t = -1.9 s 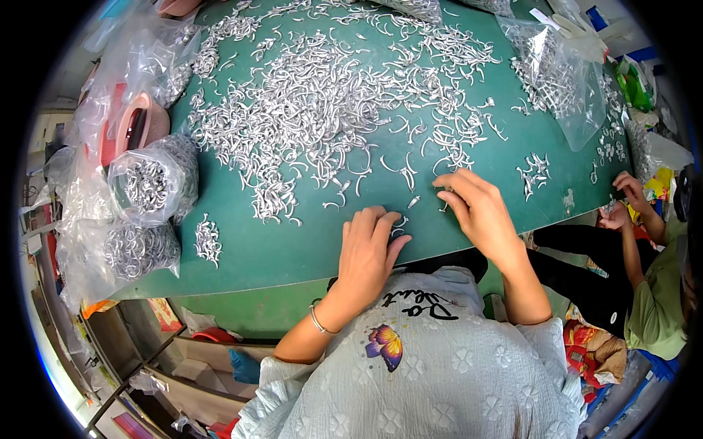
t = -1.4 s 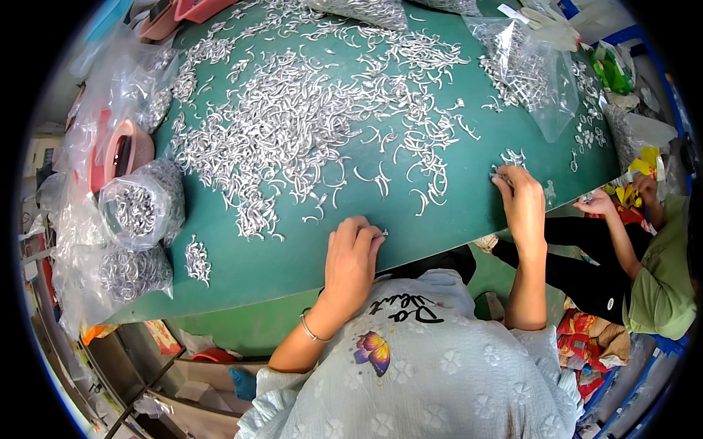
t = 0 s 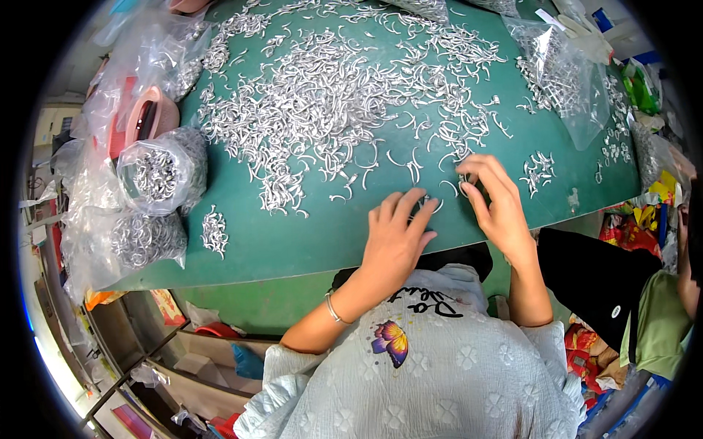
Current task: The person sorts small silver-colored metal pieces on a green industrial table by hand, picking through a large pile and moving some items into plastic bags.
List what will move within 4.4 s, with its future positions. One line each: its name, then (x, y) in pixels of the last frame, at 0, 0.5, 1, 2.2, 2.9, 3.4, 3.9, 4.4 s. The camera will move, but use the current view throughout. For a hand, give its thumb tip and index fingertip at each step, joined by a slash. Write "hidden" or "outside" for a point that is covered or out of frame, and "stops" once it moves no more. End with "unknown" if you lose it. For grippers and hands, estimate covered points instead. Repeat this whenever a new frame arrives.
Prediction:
bunch of curved silver metal pieces: (464, 148) (461, 130) (464, 110) (486, 124) (486, 124) (474, 133) (483, 122) (483, 122)
left hand: (427, 234)/(432, 199) (416, 231)/(424, 214) (398, 234)/(405, 218) (398, 234)/(404, 217) (409, 229)/(409, 202) (406, 224)/(404, 206) (407, 213)/(408, 204) (408, 221)/(410, 211)
right hand: (462, 190)/(458, 174) (443, 173)/(452, 137) (447, 129)/(452, 114) (492, 101)/(494, 92) (441, 169)/(439, 162) (463, 132)/(463, 127) (451, 199)/(451, 192) (479, 153)/(484, 153)

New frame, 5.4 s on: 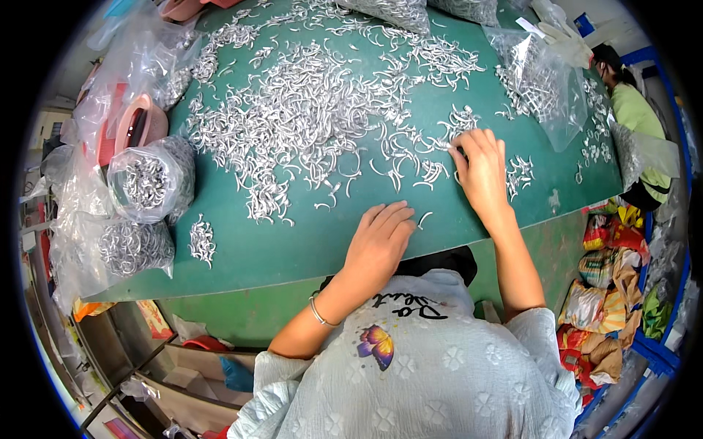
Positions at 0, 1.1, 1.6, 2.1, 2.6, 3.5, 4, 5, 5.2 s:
curved silver metal piece: (424, 219) (424, 219) (424, 219) (424, 219) (424, 219) (424, 219) (424, 219) (444, 194) hidden
left hand: (402, 235)/(408, 226) (383, 236)/(388, 228) (357, 227)/(355, 219) (351, 230)/(349, 214) (352, 234)/(352, 217) (405, 228)/(414, 215) (490, 203)/(503, 183) (381, 279)/(390, 266) (376, 253)/(403, 252)
right hand: (456, 151)/(458, 147) (446, 146)/(449, 142) (447, 152)/(450, 150) (402, 217)/(403, 211) (395, 231)/(391, 213) (469, 200)/(472, 191) (508, 196)/(515, 185) (434, 202)/(436, 193) (367, 233)/(365, 218)

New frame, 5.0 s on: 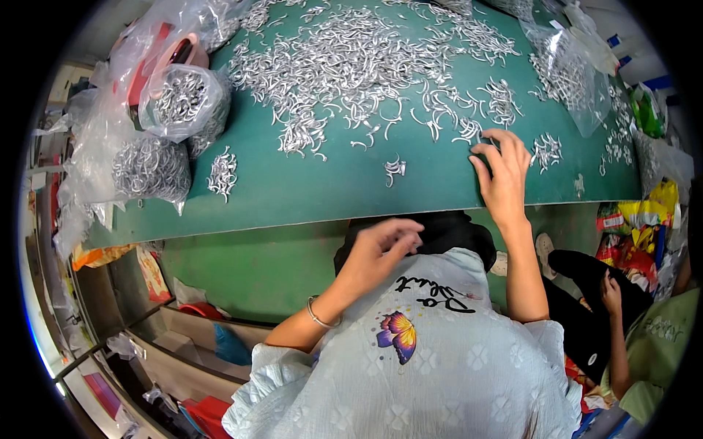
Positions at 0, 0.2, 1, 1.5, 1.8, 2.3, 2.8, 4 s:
small bunch of short silver metal pieces: (394, 169) (391, 168) (219, 154) hidden hidden hidden hidden hidden
left hand: (406, 235)/(416, 223) (401, 212)/(429, 216) (238, 162)/(239, 158) (324, 158)/(315, 123) (325, 145)/(330, 131) (334, 113)/(340, 85) (327, 160)/(330, 139) (328, 161)/(338, 139)
right hand: (466, 162)/(469, 152) (398, 182)/(398, 165) (375, 149)/(369, 128) (375, 138)/(374, 123) (392, 135)/(390, 114) (435, 131)/(429, 116) (397, 134)/(388, 123) (371, 131)/(358, 106)

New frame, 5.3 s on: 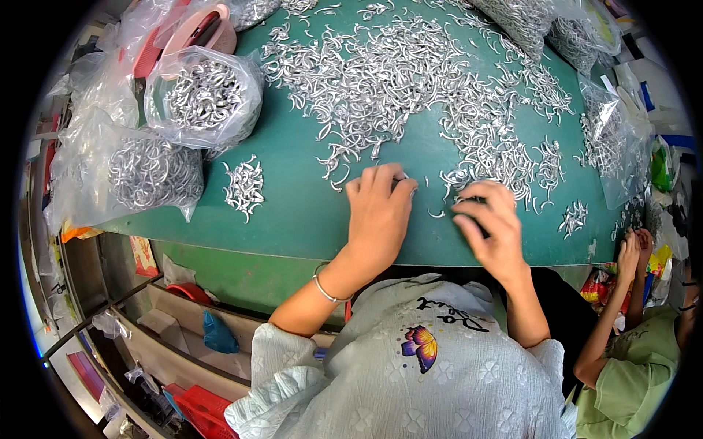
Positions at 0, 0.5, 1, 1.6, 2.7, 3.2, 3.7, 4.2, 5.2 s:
few short silver metal pieces: hidden hidden (430, 219) (424, 226) (381, 208) (303, 197) stops
left hand: (406, 196)/(415, 181) (420, 213)/(428, 190) (439, 233)/(448, 208) (420, 236)/(427, 206) (376, 220)/(382, 209) (405, 216)/(418, 187) (469, 181)/(496, 159) (404, 116)/(419, 97) (446, 233)/(459, 221)
right hand: (460, 216)/(462, 204) (490, 200)/(492, 192) (459, 221)/(458, 211) (452, 221)/(452, 212) (557, 229)/(561, 226) (477, 214)/(501, 170) (551, 167)/(551, 158) (507, 176)/(505, 166) (496, 170)/(501, 170)

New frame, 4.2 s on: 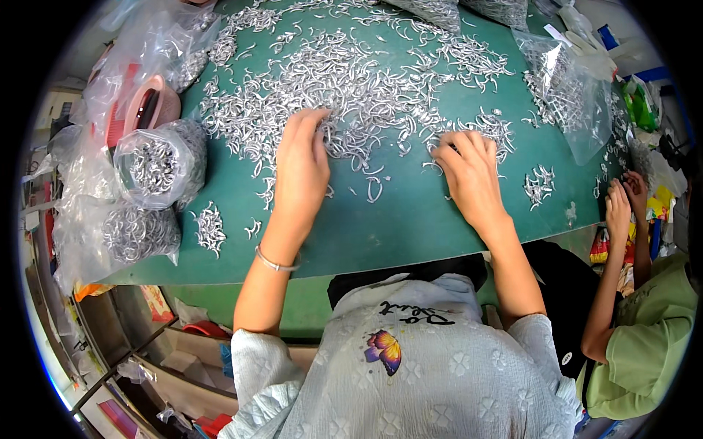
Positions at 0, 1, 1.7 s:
left hand: (319, 136)/(326, 115) (395, 234)/(402, 220) (403, 230)/(408, 210)
right hand: (446, 162)/(440, 152) (430, 159)/(435, 158) (430, 171)/(431, 163)

